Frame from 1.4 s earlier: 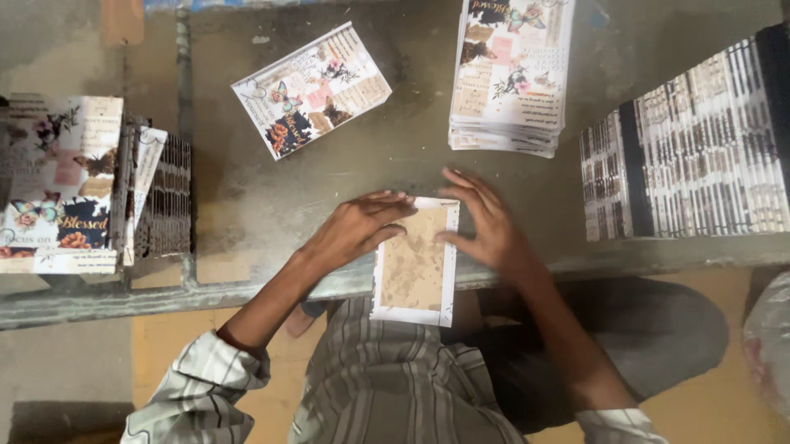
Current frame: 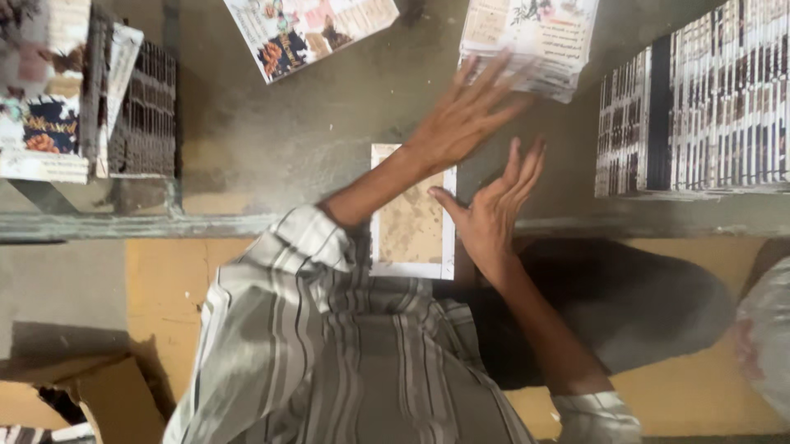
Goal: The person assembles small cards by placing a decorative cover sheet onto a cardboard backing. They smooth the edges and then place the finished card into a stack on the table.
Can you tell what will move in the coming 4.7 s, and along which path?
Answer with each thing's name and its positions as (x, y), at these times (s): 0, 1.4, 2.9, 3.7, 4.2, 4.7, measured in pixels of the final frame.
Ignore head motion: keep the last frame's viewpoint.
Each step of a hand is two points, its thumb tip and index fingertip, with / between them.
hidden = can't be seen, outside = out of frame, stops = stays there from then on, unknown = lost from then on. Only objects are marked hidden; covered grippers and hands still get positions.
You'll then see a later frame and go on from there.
cardboard card with white folded cover edges: (412, 212) (416, 233) (430, 216) (429, 218) (430, 212) (429, 206)
left hand: (498, 99)/(534, 69) (449, 160)/(425, 164) (449, 160)/(445, 143) (441, 196)/(446, 180) (437, 190)/(433, 177) (426, 192)/(423, 184)
right hand: (430, 195)/(510, 146) (434, 194)/(488, 143) (461, 182)/(443, 177) (463, 180)/(444, 181) (461, 177)/(442, 178) (473, 171)/(453, 169)

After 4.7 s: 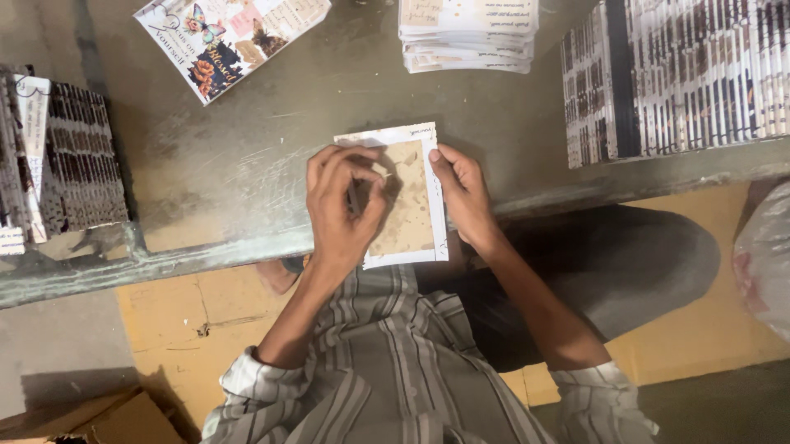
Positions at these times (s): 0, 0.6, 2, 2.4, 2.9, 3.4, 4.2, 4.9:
cardboard card with white folded cover edges: (394, 196) (393, 199) (397, 196) (391, 203) (389, 208) (397, 186) (417, 186) (412, 194)
small paper scrap: (381, 170) hidden (361, 167) (257, 325) hidden hidden hidden hidden
left hand: (381, 187)/(376, 179) (408, 173)/(412, 155) (349, 173)/(351, 160) (251, 308)/(249, 312) (283, 248)/(262, 192) (351, 173)/(356, 178) (374, 132)/(397, 146) (365, 134)/(390, 152)
right hand: (434, 152)/(413, 152) (430, 157)/(410, 154) (440, 148)/(419, 154) (436, 152)/(419, 156) (428, 161)/(413, 164) (429, 168)/(446, 132) (440, 162)/(432, 153) (466, 130)/(444, 138)

